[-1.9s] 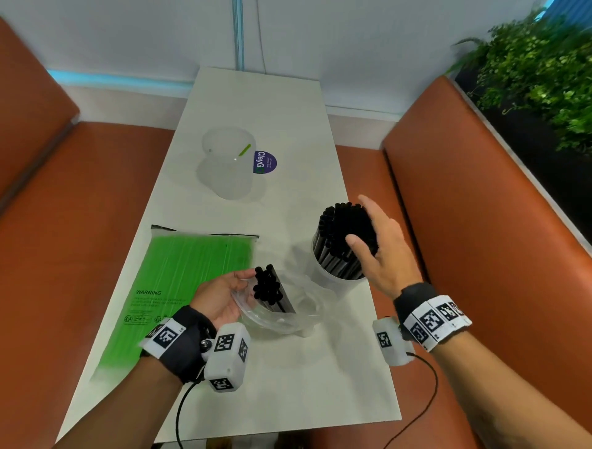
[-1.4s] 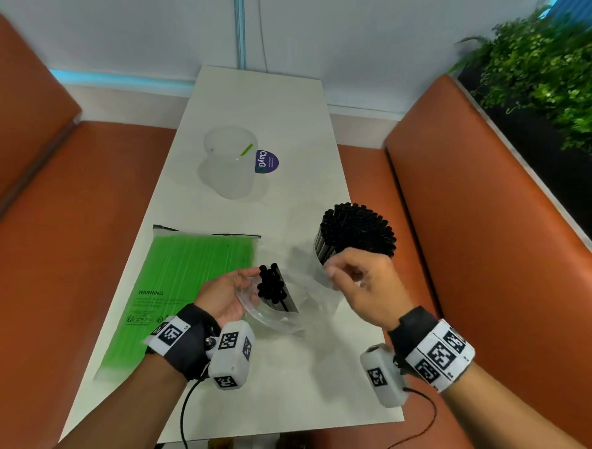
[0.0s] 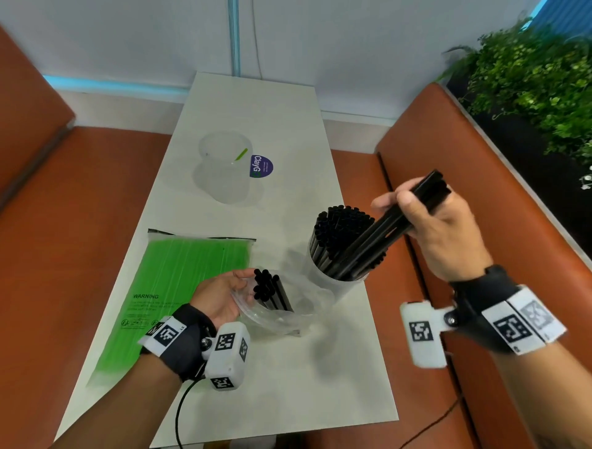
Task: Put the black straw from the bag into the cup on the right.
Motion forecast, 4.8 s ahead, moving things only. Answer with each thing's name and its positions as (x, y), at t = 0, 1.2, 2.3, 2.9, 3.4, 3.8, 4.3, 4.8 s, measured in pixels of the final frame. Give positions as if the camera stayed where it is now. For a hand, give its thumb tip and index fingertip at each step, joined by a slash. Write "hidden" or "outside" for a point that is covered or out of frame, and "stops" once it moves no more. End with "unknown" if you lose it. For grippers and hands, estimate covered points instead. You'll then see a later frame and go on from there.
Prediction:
bunch of black straws: hidden hidden (319, 285) (362, 230) hidden hidden hidden hidden
bunch of black straws: hidden hidden hidden hidden hidden hidden (282, 294) (352, 250)
right hand: (402, 193)/(389, 199) (337, 250)/(331, 251) (309, 272)/(308, 271) (364, 201)/(362, 198) (316, 249)/(318, 216) (343, 233)/(338, 210) (281, 303)/(282, 294) (355, 232)/(350, 222)

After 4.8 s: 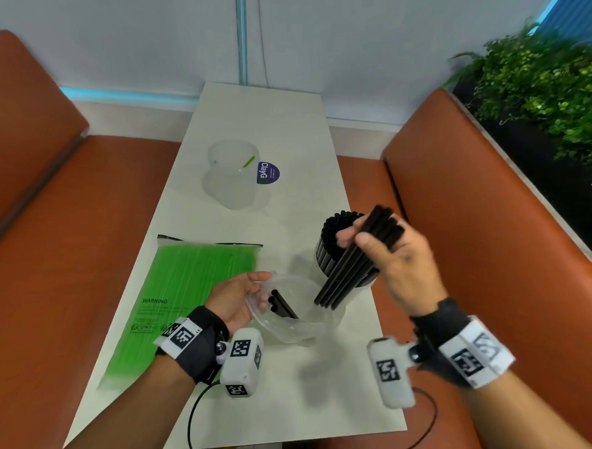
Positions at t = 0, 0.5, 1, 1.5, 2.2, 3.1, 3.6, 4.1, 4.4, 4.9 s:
clear plastic bag: (294, 311) (298, 313) (299, 313) (291, 319) (303, 330) (323, 349) stops
small bunch of black straws: (281, 305) (281, 305) (281, 305) (281, 305) (369, 280) (378, 242) (378, 230) (373, 233) (373, 226) (370, 246)
left hand: (258, 290)/(270, 279) (260, 291)/(272, 279) (261, 290)/(273, 278) (265, 293)/(277, 281) (261, 300)/(272, 290) (294, 278)/(268, 268) (370, 283)/(318, 205) (372, 277)/(339, 223) (371, 278)/(335, 221) (368, 279)/(333, 221)
right hand: (361, 238)/(356, 229) (357, 244)/(349, 233) (335, 268)/(337, 231) (312, 314)/(304, 297) (375, 261)/(365, 253) (379, 228)/(368, 220) (377, 219)/(366, 211) (369, 222)/(358, 213) (370, 214)/(356, 204) (367, 237)/(357, 218)

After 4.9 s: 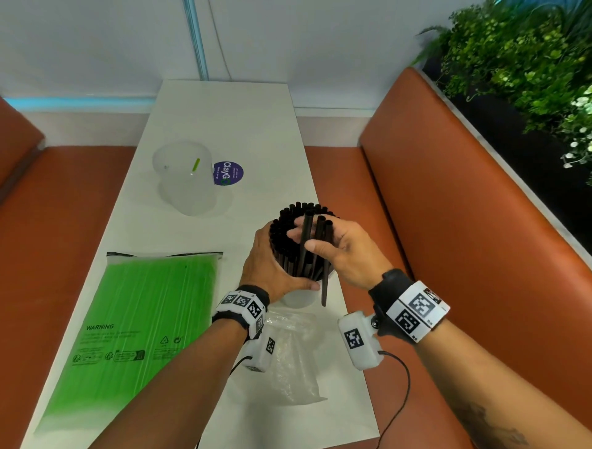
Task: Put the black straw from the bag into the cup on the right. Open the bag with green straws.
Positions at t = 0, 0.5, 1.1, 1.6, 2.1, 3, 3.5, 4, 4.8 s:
small bunch of black straws: (316, 250) (321, 240) (324, 239) (318, 245) hidden hidden hidden hidden hidden
left hand: (321, 285)/(283, 223) (322, 285)/(281, 223) (320, 284)/(280, 222) (321, 283)/(282, 224) (319, 280)/(283, 222) (317, 282)/(279, 225) (258, 282)/(243, 252) (273, 405)/(277, 346) (254, 353)/(255, 322)
right hand: (309, 242)/(297, 222) (318, 212)/(310, 197) (330, 203)/(316, 202) (317, 225)/(307, 209) (293, 263)/(289, 223) (272, 233)/(288, 201) (297, 246)/(299, 232) (297, 403)/(302, 328) (305, 376)/(311, 322)

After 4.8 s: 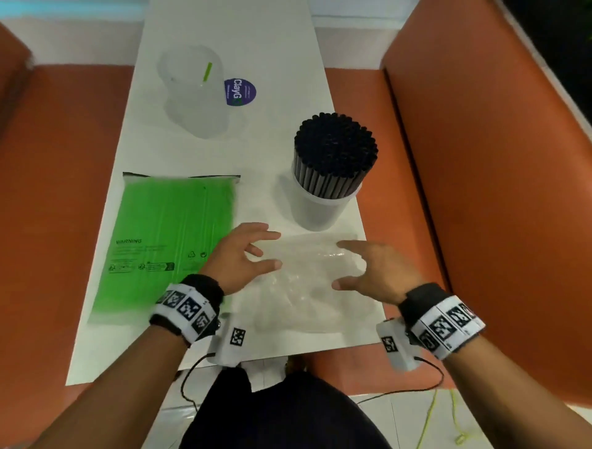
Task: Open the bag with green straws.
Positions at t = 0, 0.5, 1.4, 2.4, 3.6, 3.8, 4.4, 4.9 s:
zip bag of green straws: (166, 243) (191, 251) (134, 243) (137, 263) (107, 252) (113, 251) (149, 254) (162, 252)
translucent plastic cup: (195, 91) (195, 91) (178, 121) (170, 164) stops
left hand: (280, 264)/(280, 237) (184, 166)/(192, 170) (88, 152)/(97, 161) (38, 228)/(29, 187) outside outside (25, 226)/(14, 223) (82, 257)/(62, 230)
right hand: (329, 285)/(334, 240) (191, 114)/(191, 105) (192, 114)/(194, 136) (183, 198)/(180, 195) (218, 158)/(211, 161) (195, 156)/(205, 154) (218, 185)/(215, 179) (221, 234)/(205, 215)

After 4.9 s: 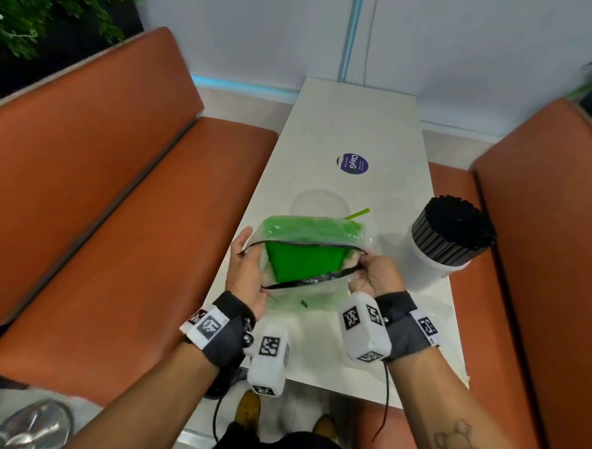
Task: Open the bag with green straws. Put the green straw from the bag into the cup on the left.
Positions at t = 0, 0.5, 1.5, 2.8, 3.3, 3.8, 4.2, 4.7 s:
zip bag of green straws: (305, 264) (309, 265) (308, 264) (292, 259) (287, 256) (283, 256) (280, 256) (273, 259)
bunch of green straws: hidden hidden hidden hidden (312, 201) (364, 137) (374, 144) (339, 193)
left hand: (268, 249)/(261, 227) (277, 215)/(277, 236) (271, 252)/(284, 255) (248, 251)/(251, 250) (240, 252)/(243, 250) (234, 253)/(238, 251) (232, 253)/(234, 253) (224, 254)/(225, 252)
right hand: (355, 263)/(346, 246) (332, 214)/(338, 232) (350, 262)/(334, 252) (332, 245)/(329, 216) (323, 222)/(323, 218) (375, 134)/(370, 130) (410, 125)/(411, 120) (369, 184)/(375, 175)

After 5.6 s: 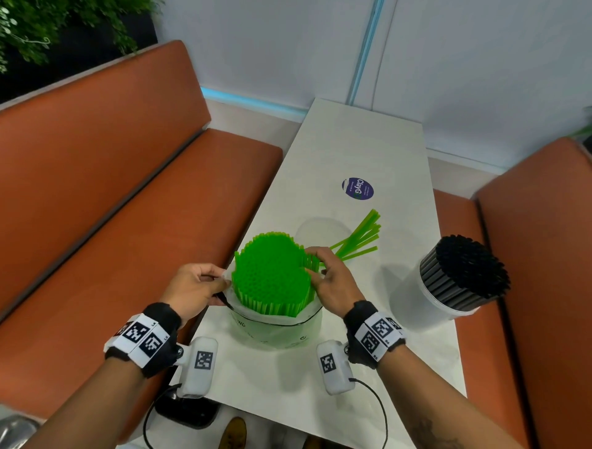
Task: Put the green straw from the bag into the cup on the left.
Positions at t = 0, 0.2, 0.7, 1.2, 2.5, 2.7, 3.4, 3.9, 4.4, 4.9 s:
bunch of green straws: (357, 236) (357, 236) (357, 236) (357, 236) (357, 236) (357, 236) (357, 236) (357, 236) (357, 236) (328, 212)
bunch of green straws: (313, 262) (318, 257) (333, 248) (416, 176) hidden hidden hidden hidden hidden hidden
bunch of green straws: hidden hidden hidden hidden (322, 265) (329, 266) (388, 221) (374, 230) (352, 246) (331, 225)
right hand: (304, 269)/(300, 255) (308, 259)/(305, 251) (328, 233)/(319, 229) (450, 130)/(449, 124) (312, 268)/(313, 253) (321, 266)/(318, 258) (437, 170)/(444, 147) (406, 197)/(409, 184) (362, 271)/(398, 224) (301, 251)/(346, 188)

